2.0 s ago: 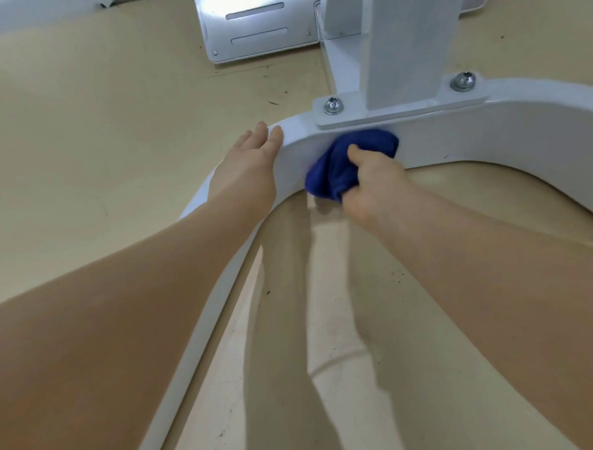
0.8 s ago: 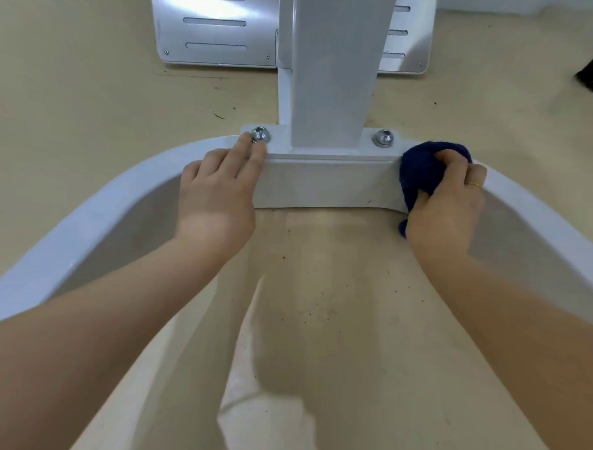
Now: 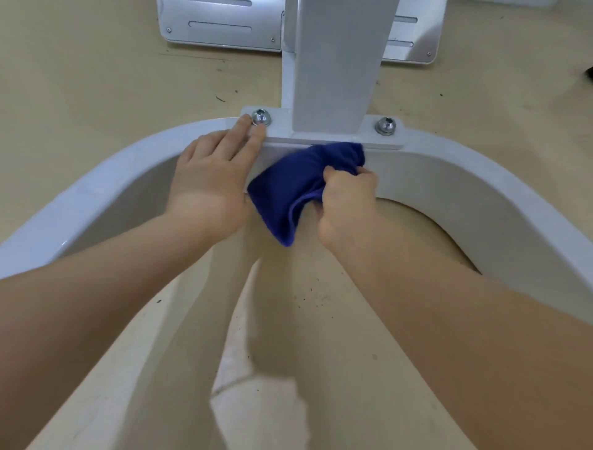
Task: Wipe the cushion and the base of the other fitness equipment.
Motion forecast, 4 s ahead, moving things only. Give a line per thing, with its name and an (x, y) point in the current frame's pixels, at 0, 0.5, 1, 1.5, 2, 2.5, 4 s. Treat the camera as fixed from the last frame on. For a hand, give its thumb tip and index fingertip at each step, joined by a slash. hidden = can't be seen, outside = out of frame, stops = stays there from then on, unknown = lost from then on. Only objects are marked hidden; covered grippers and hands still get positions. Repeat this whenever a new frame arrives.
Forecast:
blue cleaning cloth: (298, 183) (368, 102) (314, 224) outside hidden hidden hidden
left hand: (240, 181)/(257, 110) (233, 186)/(259, 112) (230, 193)/(264, 132) outside/(325, 363) unknown
right hand: (333, 175)/(333, 166) (400, 69)/(396, 39) (335, 192)/(319, 160) outside unknown

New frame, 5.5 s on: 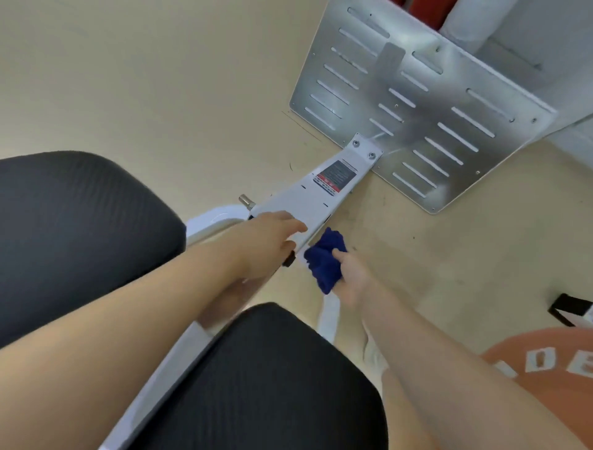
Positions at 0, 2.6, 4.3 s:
blue cleaning cloth: (324, 260) (356, 218) (327, 223)
left hand: (295, 236)/(309, 222) (345, 183)/(355, 179) (344, 183)/(355, 179)
right hand: (329, 253)/(323, 239) (327, 213)/(326, 205) (327, 220)/(330, 211)

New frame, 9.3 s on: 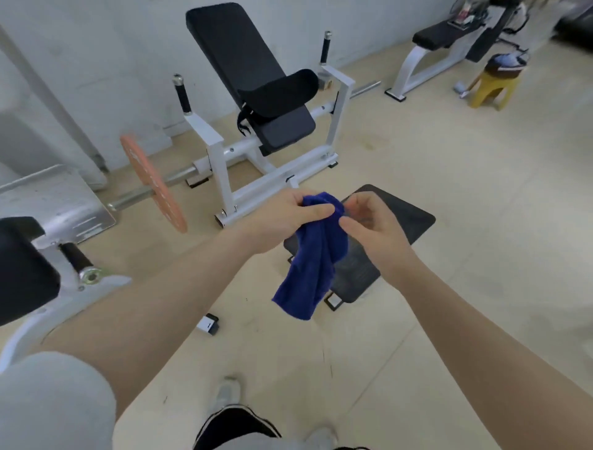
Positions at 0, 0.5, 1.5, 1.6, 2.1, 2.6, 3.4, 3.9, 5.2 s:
blue cleaning cloth: (312, 255) (441, 205) (564, 77) (570, 62) (548, 28) outside outside (444, 11) (441, 29)
left hand: (332, 207)/(336, 213) (450, 159)/(447, 173) (551, 61)/(552, 61) (555, 55)/(557, 53) (537, 13)/(537, 8) outside outside (443, 14)/(443, 15) (441, 28)/(439, 33)
right hand: (340, 218)/(342, 209) (467, 179)/(466, 182) (580, 57)/(582, 63) (585, 49)/(587, 54) (559, 13)/(562, 8) outside outside (453, 14)/(453, 12) (447, 29)/(446, 29)

